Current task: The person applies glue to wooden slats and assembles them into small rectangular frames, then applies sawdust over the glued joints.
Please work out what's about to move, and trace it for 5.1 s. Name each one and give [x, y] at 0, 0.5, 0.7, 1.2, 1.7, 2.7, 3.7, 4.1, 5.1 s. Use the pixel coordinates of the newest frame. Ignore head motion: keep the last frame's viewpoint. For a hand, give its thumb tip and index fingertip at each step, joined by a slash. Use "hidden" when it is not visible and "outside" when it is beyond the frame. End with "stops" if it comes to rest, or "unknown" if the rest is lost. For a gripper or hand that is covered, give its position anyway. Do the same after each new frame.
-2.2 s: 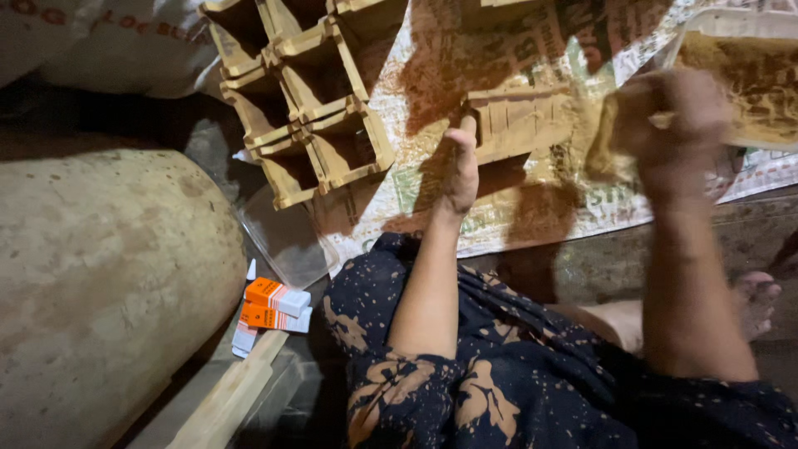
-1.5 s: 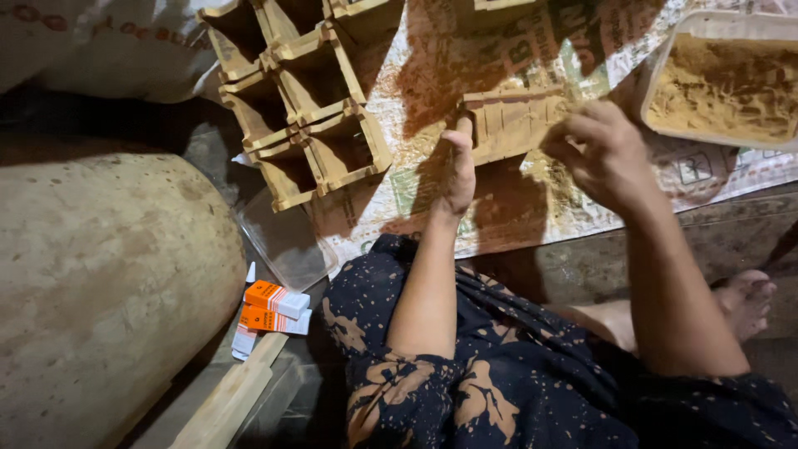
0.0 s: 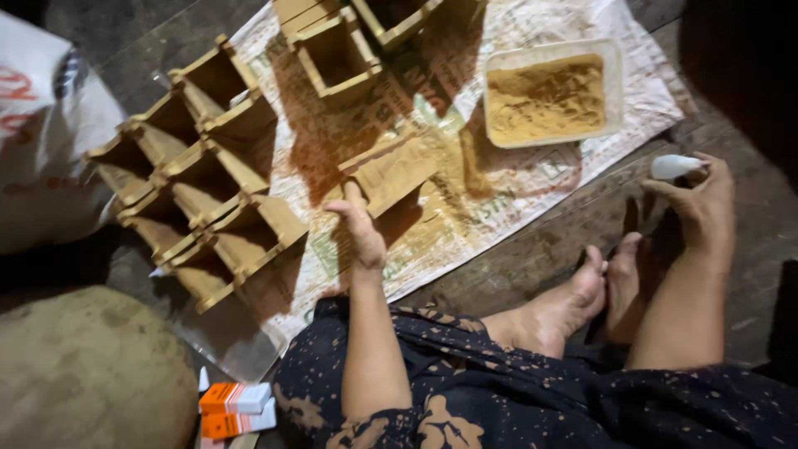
small white glue bottle: [675, 166] [576, 143] [538, 134] [420, 221] [405, 225] [408, 225] [430, 207] [438, 200] [469, 178]
left hand: [329, 207]/[351, 174] [343, 203]/[359, 183] [345, 200]/[362, 178] [350, 195]/[372, 173] [345, 199]/[364, 172] [347, 203]/[364, 173] [351, 199]/[365, 173] [339, 197]/[359, 172] [337, 201]/[358, 181]
right hand: [656, 181]/[694, 151] [660, 142]/[665, 117] [542, 150]/[548, 127] [420, 230]/[421, 216] [412, 227]/[404, 223] [413, 227]/[408, 223] [440, 208]/[431, 205] [449, 203]/[439, 197] [462, 173]/[476, 172]

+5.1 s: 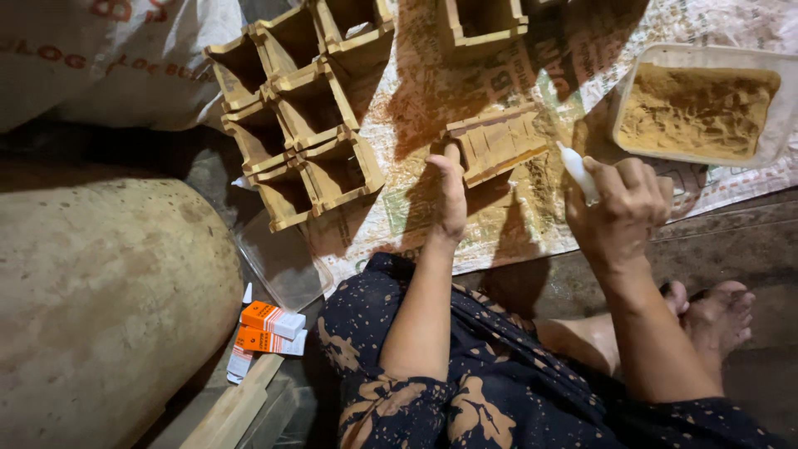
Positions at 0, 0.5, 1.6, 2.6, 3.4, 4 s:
small slatted wooden box frame: [496, 143] [497, 145] [485, 127] [487, 151] [498, 167] [510, 173]
small white glue bottle: [579, 172] [574, 173] [781, 220] outside stops
left hand: [431, 160]/[450, 146] [428, 162]/[447, 143] [480, 168]/[453, 145] [460, 176]/[463, 170] [494, 178]/[477, 182] [514, 187]/[490, 176]
right hand: [574, 165]/[590, 168] [569, 164]/[588, 177] [769, 213]/[770, 241] [605, 119]/[609, 110] [637, 102]/[642, 102] [564, 167]/[569, 158]

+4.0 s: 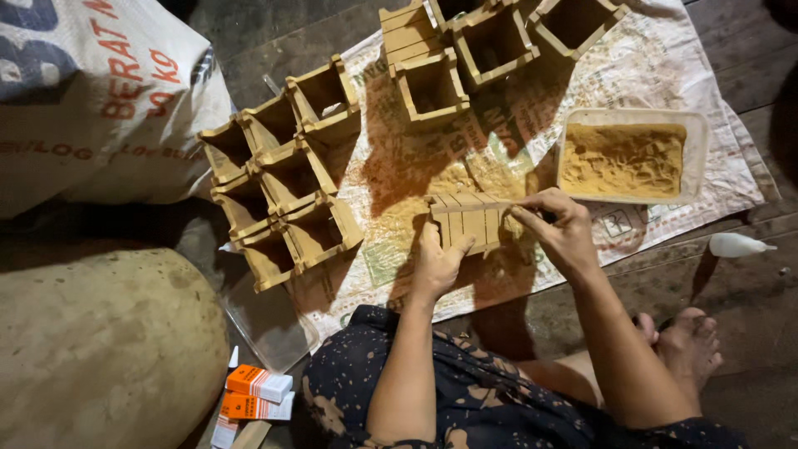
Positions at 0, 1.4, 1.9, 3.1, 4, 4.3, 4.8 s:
small slatted wooden box frame: [469, 222] [466, 220] [465, 221] [466, 221] [470, 225] [468, 234] [468, 248]
left hand: [473, 235]/[452, 226] [464, 241]/[446, 225] [470, 241]/[451, 224] [467, 239]/[449, 225] [469, 236]/[448, 220] [468, 244]/[452, 234] [437, 243]/[460, 235]
right hand: [512, 214]/[515, 206] [501, 207]/[508, 194] [495, 217]/[501, 195] [529, 173]/[531, 175] [631, 121]/[649, 108] [604, 167]/[620, 159] [581, 179]/[596, 168]

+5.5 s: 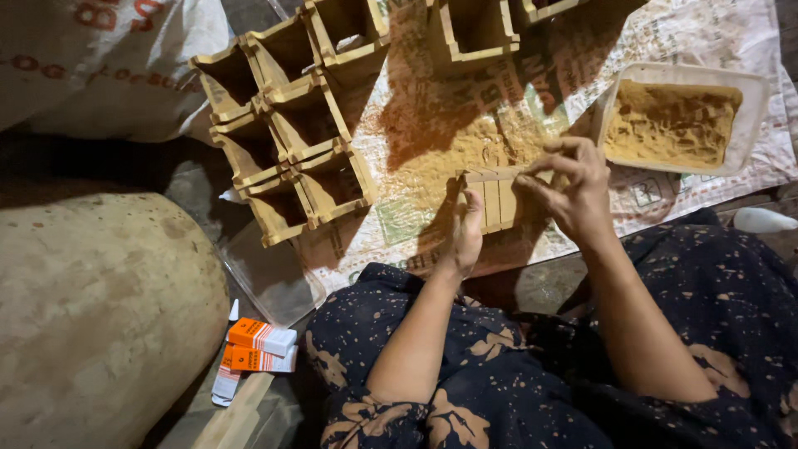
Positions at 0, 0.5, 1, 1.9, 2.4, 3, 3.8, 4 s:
left hand: [478, 191]/[483, 190] [483, 199]/[490, 199] [486, 188]/[477, 174] [473, 199]/[486, 189] [478, 182]/[493, 171] [452, 192]/[444, 189] [466, 193]/[474, 203] [474, 193]/[484, 178]
right hand: [523, 180]/[531, 171] [510, 177]/[529, 159] [494, 211]/[504, 174] [616, 128]/[628, 135] [485, 204]/[488, 173] [574, 151]/[577, 147] [576, 142]/[571, 154] [488, 189]/[490, 176]

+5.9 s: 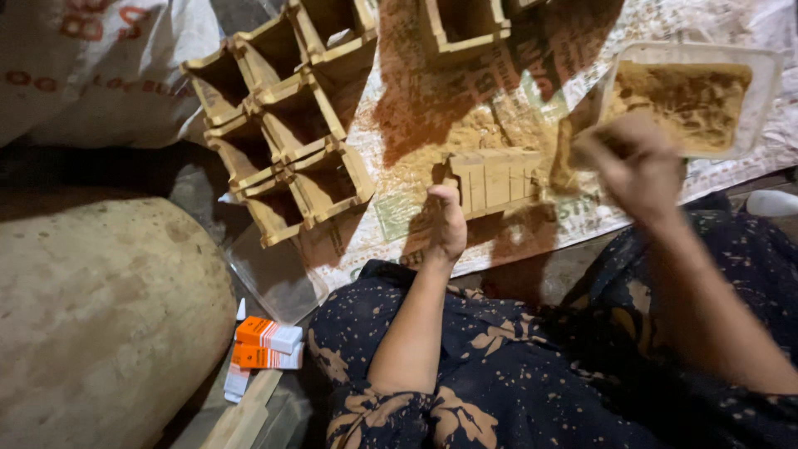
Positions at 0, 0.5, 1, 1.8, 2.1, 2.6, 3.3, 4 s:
small slatted wooden box frame: [493, 182] [485, 186] [474, 179] [478, 186] [484, 185] [488, 186] [496, 182] [487, 188]
left hand: [442, 186]/[453, 199] [457, 210]/[455, 205] [427, 179]/[427, 214] [435, 201]/[438, 181] [441, 200]/[446, 181] [450, 203]/[458, 188] [451, 193]/[461, 177] [442, 203]/[451, 182]
right hand: [577, 134]/[577, 148] [540, 169]/[546, 162] [545, 163]/[554, 155] [537, 171]/[550, 148] [535, 170]/[552, 146] [534, 187]/[554, 140] [609, 142]/[609, 135] [528, 173]/[535, 151]

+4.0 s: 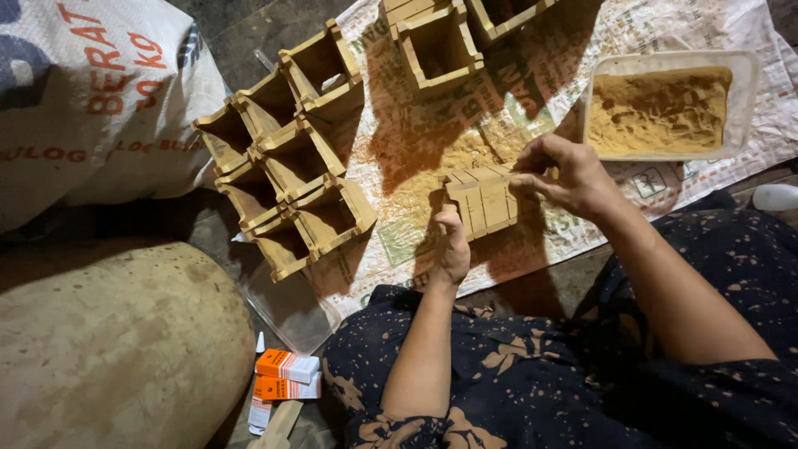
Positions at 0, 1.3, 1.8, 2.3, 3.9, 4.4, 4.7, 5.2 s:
small slatted wooden box frame: [487, 201] [491, 198] [494, 198] [492, 201] [491, 192] [489, 192] [478, 191] [475, 190]
left hand: [445, 219]/[451, 198] [456, 215]/[460, 212] [454, 220]/[454, 200] [457, 219]/[460, 205] [442, 210]/[448, 210] [446, 212]/[459, 214] [457, 210]/[452, 185] [446, 203]/[447, 174]
right hand: [518, 185]/[523, 163] [603, 132]/[603, 124] [511, 179]/[513, 167] [534, 155]/[529, 138] [584, 112]/[586, 117] [608, 127]/[613, 125] [488, 178]/[486, 179] [473, 199]/[468, 185]

